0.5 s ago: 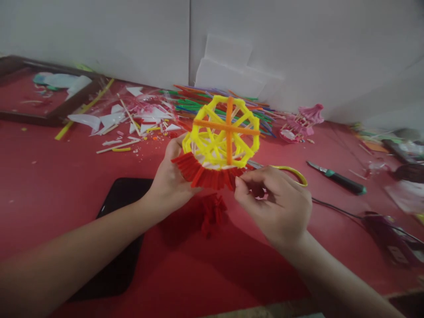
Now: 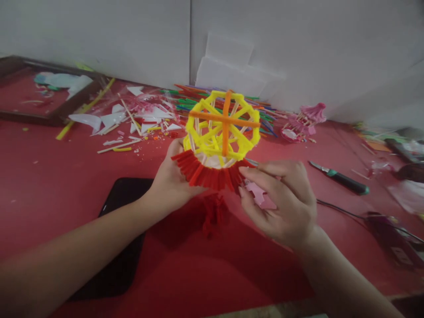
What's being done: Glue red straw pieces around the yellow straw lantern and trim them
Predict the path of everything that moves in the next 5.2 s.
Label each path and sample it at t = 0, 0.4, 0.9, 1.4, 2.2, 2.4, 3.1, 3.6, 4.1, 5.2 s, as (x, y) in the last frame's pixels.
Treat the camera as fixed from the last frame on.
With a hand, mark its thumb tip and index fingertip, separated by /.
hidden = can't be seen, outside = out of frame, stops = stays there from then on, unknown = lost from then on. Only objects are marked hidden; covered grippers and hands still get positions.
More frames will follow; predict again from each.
yellow straw lantern with red fringe: (219, 140) (220, 141) (220, 142) (220, 142) (222, 144) (222, 144) (222, 145) (223, 144) (224, 145) (236, 163)
left hand: (221, 186)/(198, 147) (223, 188)/(200, 154) (223, 188)/(201, 155) (224, 189)/(200, 155) (226, 192)/(209, 141) (227, 189)/(213, 143) (225, 190)/(211, 137) (227, 192)/(213, 139) (224, 189)/(200, 148) (219, 198)/(206, 157)
right hand: (246, 184)/(239, 177) (243, 180)/(236, 180) (242, 178)/(238, 181) (244, 184)/(240, 187) (246, 188)/(241, 179) (246, 189)/(240, 180) (244, 192)/(243, 179) (244, 196)/(242, 178) (252, 188)/(250, 170) (257, 182)/(249, 186)

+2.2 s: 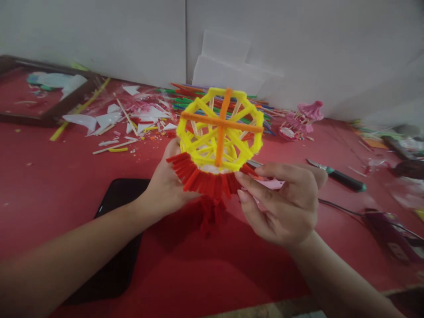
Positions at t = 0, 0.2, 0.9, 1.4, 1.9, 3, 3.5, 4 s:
yellow straw lantern with red fringe: (219, 143) (219, 143) (218, 144) (220, 144) (221, 144) (232, 162) (234, 157) (235, 157)
left hand: (222, 191)/(205, 141) (224, 189)/(209, 142) (222, 190)/(208, 136) (223, 192)/(210, 138) (221, 189)/(196, 148) (216, 198)/(202, 157) (219, 195)/(208, 144) (223, 199)/(207, 142)
right hand: (243, 188)/(237, 178) (243, 188)/(237, 179) (240, 191)/(239, 178) (241, 196)/(238, 177) (249, 187)/(246, 169) (254, 181)/(246, 185) (258, 173)/(250, 173) (261, 173)/(252, 175)

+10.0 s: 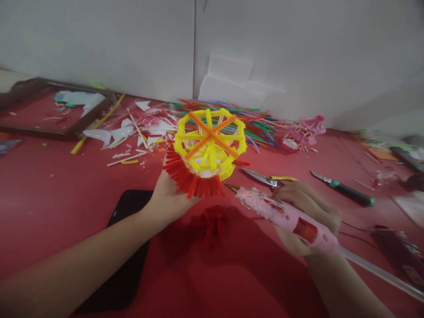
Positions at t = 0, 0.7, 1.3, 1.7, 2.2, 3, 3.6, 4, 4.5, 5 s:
yellow straw lantern with red fringe: (207, 152) (212, 156) (213, 155) (190, 140) (191, 141) (197, 143) (206, 149) (210, 153) (224, 165) (225, 165)
pink hot glue gun: (284, 217) (292, 209) (293, 207) (249, 199) (244, 209) stops
short red straw piece: hidden hidden hidden hidden hidden hidden (235, 216) (233, 227) (243, 188) (242, 190)
left hand: (226, 190)/(213, 145) (223, 193)/(219, 156) (220, 193)/(212, 161) (212, 169)/(204, 150) (213, 170)/(206, 155) (219, 180)/(208, 159) (223, 189)/(211, 161) (229, 192)/(213, 160) (232, 199)/(225, 162) (222, 180)/(211, 155)
right hand: (277, 214)/(274, 207) (282, 207)/(279, 201) (284, 205)/(283, 204) (261, 204)/(248, 192) (231, 224)/(227, 212) (230, 222)/(226, 224) (238, 217)/(232, 219) (237, 221)/(227, 226) (249, 195)/(243, 193) (250, 194)/(240, 193)

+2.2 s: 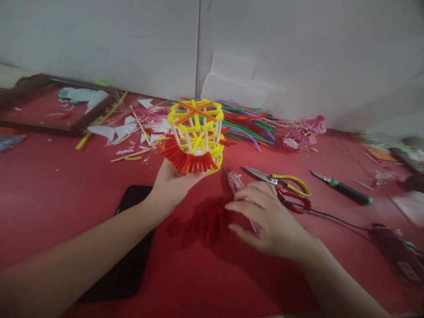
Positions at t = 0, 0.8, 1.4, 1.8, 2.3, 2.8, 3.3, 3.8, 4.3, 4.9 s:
yellow straw lantern with red fringe: (195, 138) (201, 140) (210, 145) (214, 149) (227, 161) stops
short red straw piece: hidden hidden (236, 210) (235, 220) (245, 183) (244, 185) (246, 186) (245, 186) (241, 187) (239, 187)
left hand: (216, 166)/(209, 151) (222, 175)/(211, 156) (226, 184)/(214, 158) (232, 187)/(216, 156) (235, 193)/(227, 158) (225, 175)/(214, 151) (225, 172)/(230, 154) unknown
right hand: (232, 219)/(228, 207) (232, 216)/(228, 219) (240, 211)/(233, 214) (239, 215)/(230, 219) (250, 190)/(245, 189) (252, 189)/(242, 188) (254, 191)/(247, 190) (252, 191)/(245, 190) (248, 192)/(244, 188) (246, 193)/(240, 184)

